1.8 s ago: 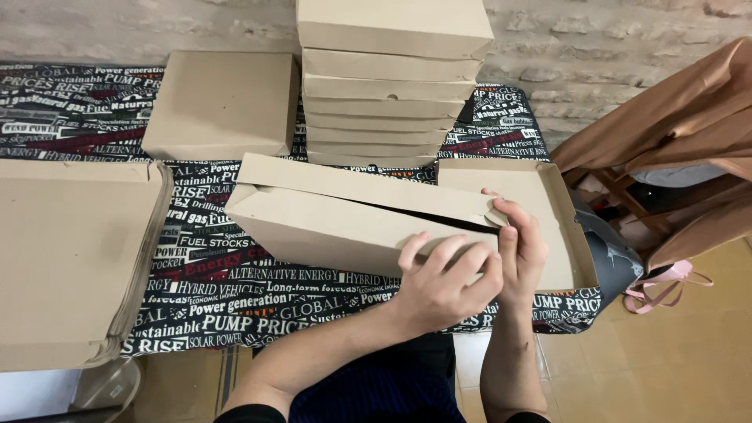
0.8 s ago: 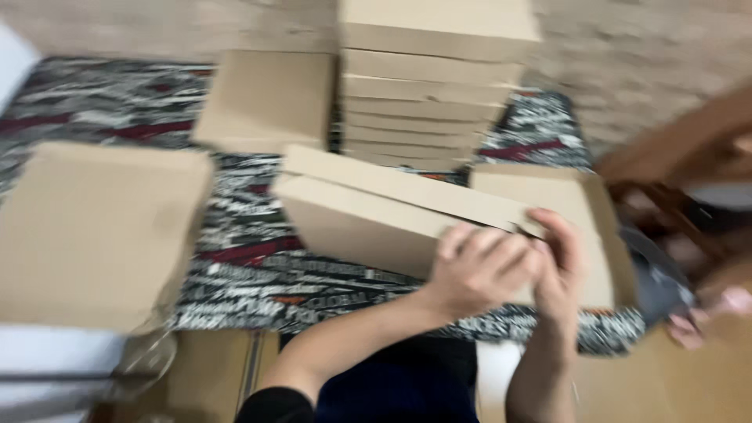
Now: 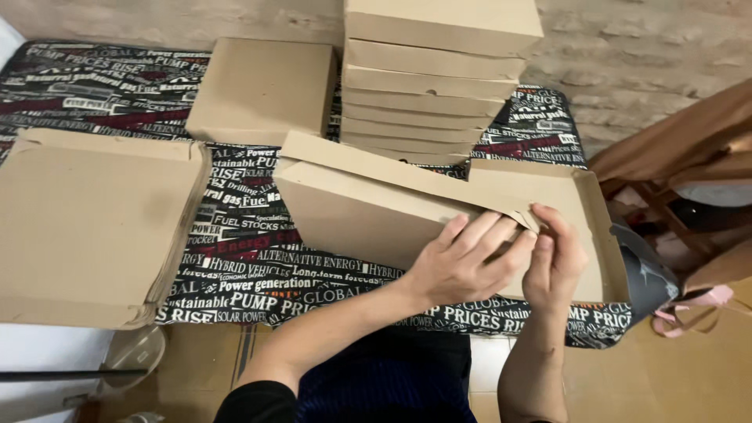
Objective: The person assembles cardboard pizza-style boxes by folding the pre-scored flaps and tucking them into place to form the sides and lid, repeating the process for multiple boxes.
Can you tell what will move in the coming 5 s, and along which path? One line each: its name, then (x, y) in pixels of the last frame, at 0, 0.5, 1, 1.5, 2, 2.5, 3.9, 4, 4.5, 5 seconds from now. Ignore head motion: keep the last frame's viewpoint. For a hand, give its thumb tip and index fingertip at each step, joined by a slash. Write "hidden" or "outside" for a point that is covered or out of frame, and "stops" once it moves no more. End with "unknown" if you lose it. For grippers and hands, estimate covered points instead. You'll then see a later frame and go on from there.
closed cardboard pizza box: (394, 209) (399, 213) (417, 232) (412, 234) (417, 233) (356, 225) (241, 83) (245, 78) (257, 75) (264, 87)
left hand: (519, 270)/(532, 232) (302, 186)/(260, 150) (315, 188)/(310, 167) (324, 186)/(307, 165) (333, 229)/(313, 182) (291, 262)/(281, 235) (310, 150)/(277, 120) (309, 146)/(278, 115) (311, 144)/(285, 108) (297, 206)/(285, 169)
right hand: (547, 236)/(537, 208) (526, 240)/(541, 212) (556, 252)/(556, 228) (557, 248)/(560, 221) (523, 262)/(570, 222) (444, 287)/(446, 265) (312, 203)/(309, 180) (313, 202)/(306, 185) (312, 201)/(307, 186) (398, 302)/(391, 278)

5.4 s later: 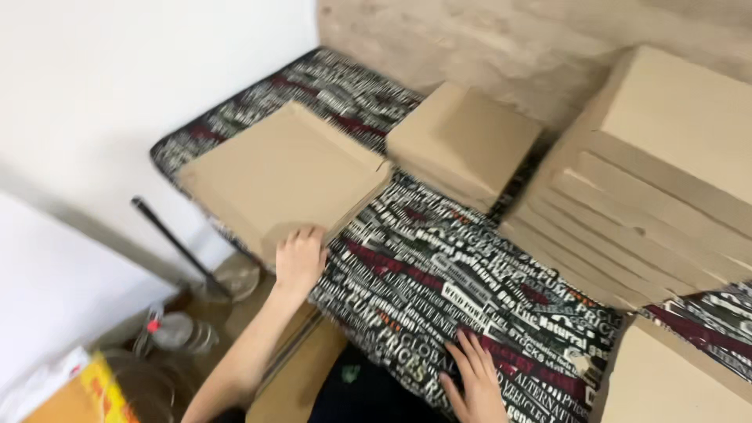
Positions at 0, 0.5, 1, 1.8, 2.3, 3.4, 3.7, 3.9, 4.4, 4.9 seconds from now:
cardboard box lid blank: (286, 179) (280, 163) (279, 162) (337, 212) (372, 222) (503, 300) (460, 283) (447, 277) (448, 283) (453, 286)
left hand: (326, 250)/(323, 232) (316, 237)/(309, 221) (296, 237)/(302, 226) (387, 290)/(391, 277) (401, 296)/(405, 291) (456, 344)/(447, 334) (450, 320)/(433, 324) (415, 315)/(405, 329) (433, 319)/(411, 322) (435, 354)/(426, 329)
right hand: (439, 370)/(444, 340) (399, 286)/(403, 273) (402, 281)/(404, 272) (410, 279)/(416, 248) (432, 280)/(426, 267) (490, 356)/(482, 364) (460, 324)/(457, 337) (438, 320)/(437, 333) (437, 325)/(437, 337) (438, 332)/(433, 339)

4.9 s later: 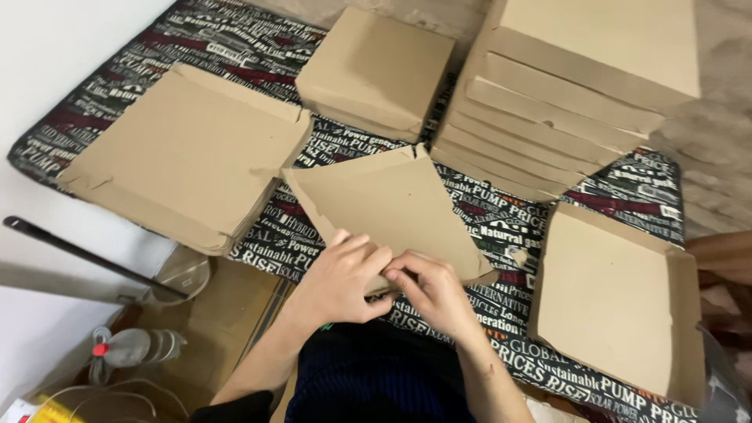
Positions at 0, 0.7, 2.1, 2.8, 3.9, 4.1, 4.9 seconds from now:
cardboard box lid blank: (382, 214) (385, 216) (383, 213) (384, 223) (400, 226) (395, 216) (381, 216)
left hand: (394, 295)/(379, 274) (383, 286)/(360, 278) (404, 311)/(391, 311) (336, 305)/(338, 295) (363, 305)/(343, 292) (337, 272)/(318, 264) (395, 287)/(390, 286)
right hand: (389, 273)/(387, 280) (400, 278)/(394, 280) (412, 298)/(412, 295) (406, 270)/(397, 264) (418, 294)/(430, 284) (474, 291)/(478, 281) (460, 299)/(452, 276)

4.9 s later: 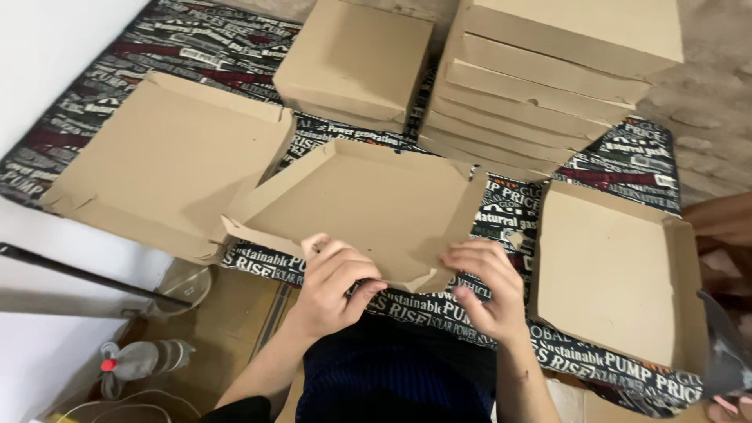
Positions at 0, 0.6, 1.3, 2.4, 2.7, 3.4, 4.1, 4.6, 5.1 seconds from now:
cardboard box lid blank: (367, 211) (395, 222) (409, 222) (379, 209) (375, 200) (430, 220) (427, 222) (414, 224) (416, 223)
left hand: (387, 282)/(382, 281) (364, 293)/(358, 271) (378, 284)/(356, 284) (296, 228)/(286, 225) (417, 300)/(409, 265) (373, 266)/(365, 268) (398, 295)/(374, 285) (345, 280)/(339, 277) (341, 245)/(334, 211)
right hand: (454, 288)/(444, 265) (432, 260)/(425, 265) (392, 277)/(395, 279) (451, 289)/(456, 282) (412, 287)/(419, 279) (427, 265)/(427, 261) (406, 294)/(413, 279) (420, 307)/(411, 298) (458, 306)/(471, 285)

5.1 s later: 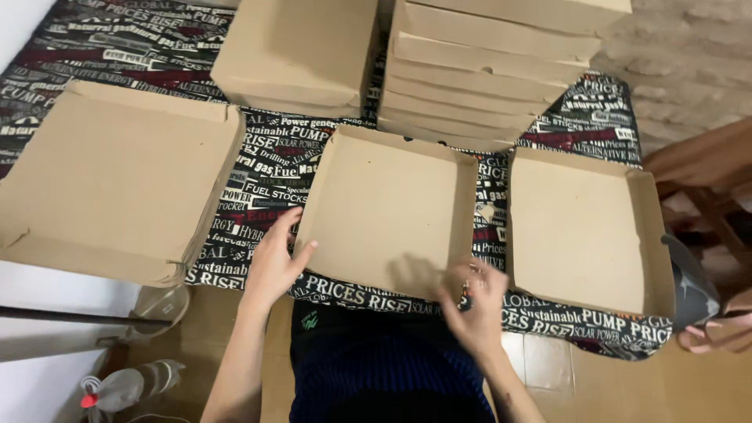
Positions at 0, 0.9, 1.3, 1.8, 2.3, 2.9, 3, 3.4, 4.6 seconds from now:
cardboard box base tray: (584, 231) (590, 231) (515, 227) (467, 215) (452, 273) (452, 273) (452, 273) (452, 273) hidden
cardboard box lid blank: (388, 211) (389, 208) (368, 221) (372, 232) (471, 186) (474, 163) (490, 143) (449, 242) (448, 205)
left hand: (313, 244)/(302, 210) (338, 278)/(341, 277) (317, 292)/(324, 300) (309, 295)/(312, 308) (388, 151)/(386, 133) (389, 116)/(364, 46) (394, 156)/(370, 86) (365, 259)/(355, 215) (395, 274)/(384, 215)
right hand: (439, 290)/(450, 267) (493, 288)/(489, 283) (410, 300)/(408, 298) (406, 301)/(412, 296) (508, 234)/(528, 213) (536, 217)/(554, 194) (544, 216)/(552, 197) (515, 271)/(529, 238) (531, 231)/(533, 220)

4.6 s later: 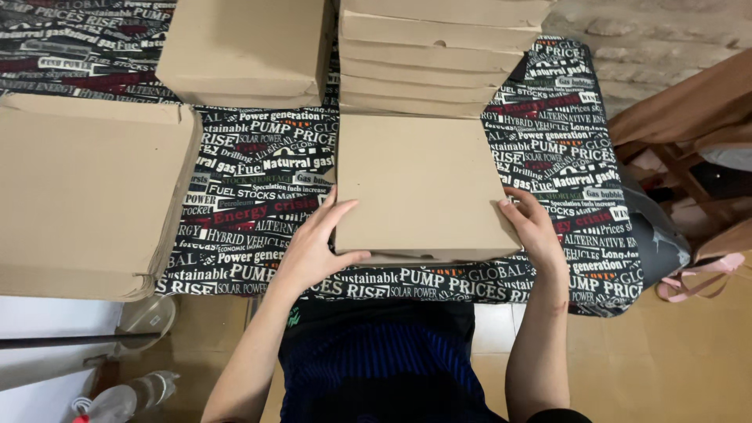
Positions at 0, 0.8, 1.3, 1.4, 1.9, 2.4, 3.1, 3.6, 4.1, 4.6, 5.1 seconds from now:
cardboard box lid blank: (419, 184) (418, 179) (417, 178) (414, 178) (404, 181) (383, 179) (385, 173) (383, 175) (382, 177) stops
left hand: (371, 260)/(355, 202) (336, 251)/(339, 226) (336, 250)/(340, 236) (339, 252)/(340, 238) (323, 248)/(338, 233) (371, 255)/(375, 242) (431, 249)/(448, 246) (459, 251)/(471, 243) (462, 258)/(468, 244) (461, 255)/(470, 248) (455, 259)/(459, 249)
right hand: (505, 202)/(506, 190) (494, 253)/(502, 220) (486, 253)/(497, 220) (484, 256)/(493, 222) (470, 273)/(479, 233) (448, 268)/(465, 256) (457, 259)/(468, 252) (452, 260)/(467, 255) (454, 261)/(468, 258) (450, 260)/(463, 259) (445, 263)/(460, 242)

